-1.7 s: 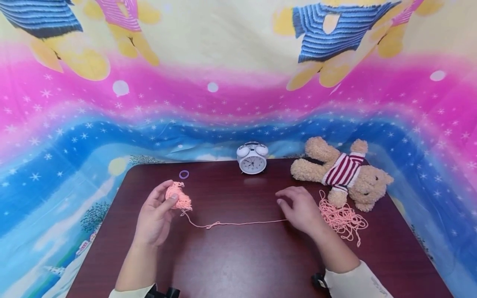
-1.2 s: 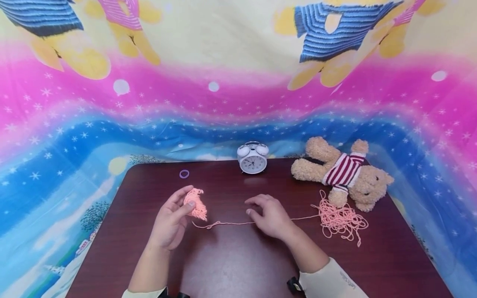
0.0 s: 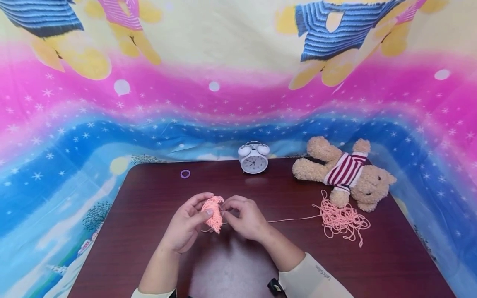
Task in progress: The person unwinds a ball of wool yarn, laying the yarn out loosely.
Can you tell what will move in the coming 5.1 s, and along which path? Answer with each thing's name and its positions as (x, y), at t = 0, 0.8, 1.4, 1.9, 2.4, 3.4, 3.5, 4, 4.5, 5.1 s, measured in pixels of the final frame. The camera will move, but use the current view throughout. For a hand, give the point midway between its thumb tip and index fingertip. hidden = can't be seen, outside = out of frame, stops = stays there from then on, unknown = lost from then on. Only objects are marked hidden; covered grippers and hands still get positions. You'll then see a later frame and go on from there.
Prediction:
pink wool yarn ball: (213, 213) (205, 216) (194, 214) (174, 209) (158, 208) (131, 206) (127, 206) (128, 205) (138, 202) (154, 197)
left hand: (210, 203) (200, 205) (190, 205) (170, 200) (153, 197) (124, 198) (120, 198) (120, 196) (129, 193) (146, 188)
right hand: (219, 211) (251, 199) (277, 190) (309, 188) (351, 187) (398, 201) (399, 202) (379, 204) (354, 206) (328, 196)

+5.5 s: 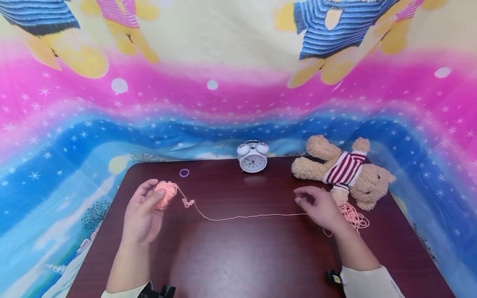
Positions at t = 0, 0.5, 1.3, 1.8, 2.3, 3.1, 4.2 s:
pink wool yarn ball: (165, 195) (179, 191) (199, 194) (196, 194) (190, 195) (168, 198) (153, 203)
left hand: (158, 185) (171, 183) (191, 186) (188, 186) (184, 186) (161, 190) (145, 195)
right hand: (292, 195) (256, 199) (221, 212) (225, 213) (226, 214) (263, 209) (313, 204)

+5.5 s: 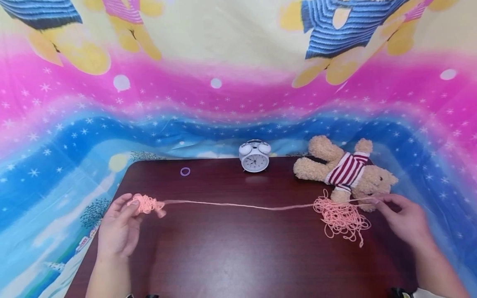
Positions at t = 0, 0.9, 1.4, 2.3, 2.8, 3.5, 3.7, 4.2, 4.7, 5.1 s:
pink wool yarn ball: (145, 204) (139, 202) (147, 200) (163, 197) (174, 194) (195, 196) (197, 196) (192, 196) (184, 197) (175, 196)
left hand: (133, 197) (125, 197) (133, 195) (151, 190) (163, 188) (184, 189) (187, 189) (182, 190) (176, 190) (166, 190)
right hand: (371, 200) (347, 210) (347, 204) (299, 196) (270, 198) (221, 215) (216, 215) (225, 213) (244, 208) (259, 206)

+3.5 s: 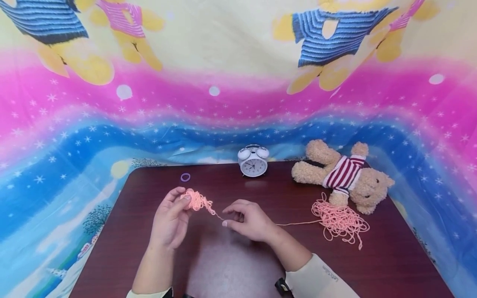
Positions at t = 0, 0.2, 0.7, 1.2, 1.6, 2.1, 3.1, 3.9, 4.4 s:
pink wool yarn ball: (195, 199) (197, 200) (191, 200) (184, 200) (175, 200) (165, 201) (141, 200) (104, 205) (107, 203)
left hand: (184, 192) (186, 193) (182, 193) (176, 194) (166, 194) (156, 196) (133, 197) (95, 203) unknown
right hand: (220, 218) (216, 218) (224, 216) (243, 210) (258, 209) (277, 207) (319, 205) (376, 200) (411, 200)

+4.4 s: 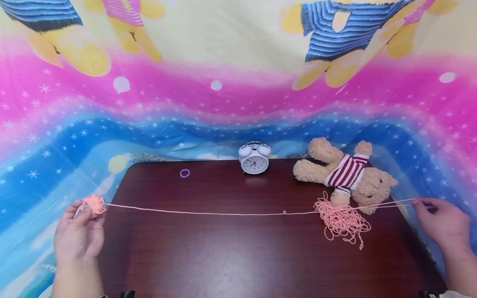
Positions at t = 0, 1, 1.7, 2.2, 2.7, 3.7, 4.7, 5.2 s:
pink wool yarn ball: (103, 201) (110, 197) (169, 193) (192, 196) (206, 200) (221, 202) (211, 200) (204, 200)
right hand: (415, 201) (396, 198) (341, 202) (321, 192) (275, 195) (223, 211) (238, 211) (256, 209)

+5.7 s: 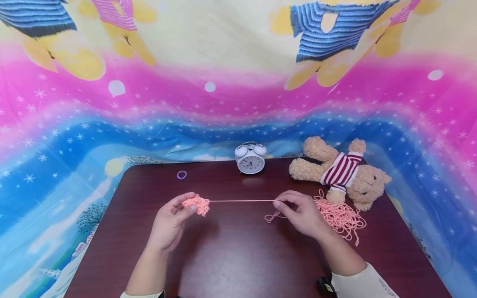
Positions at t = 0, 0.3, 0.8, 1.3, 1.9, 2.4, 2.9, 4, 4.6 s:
pink wool yarn ball: (198, 204) (195, 202) (185, 202) (174, 204) (161, 205) (148, 212) (140, 211) (157, 211) (172, 209)
left hand: (193, 200) (188, 199) (177, 198) (168, 200) (154, 202) (140, 206) (132, 207) (149, 206) (165, 204)
right hand: (271, 203) (280, 203) (301, 201) (325, 201) (358, 199) (370, 199) (381, 200) (340, 205) (321, 199)

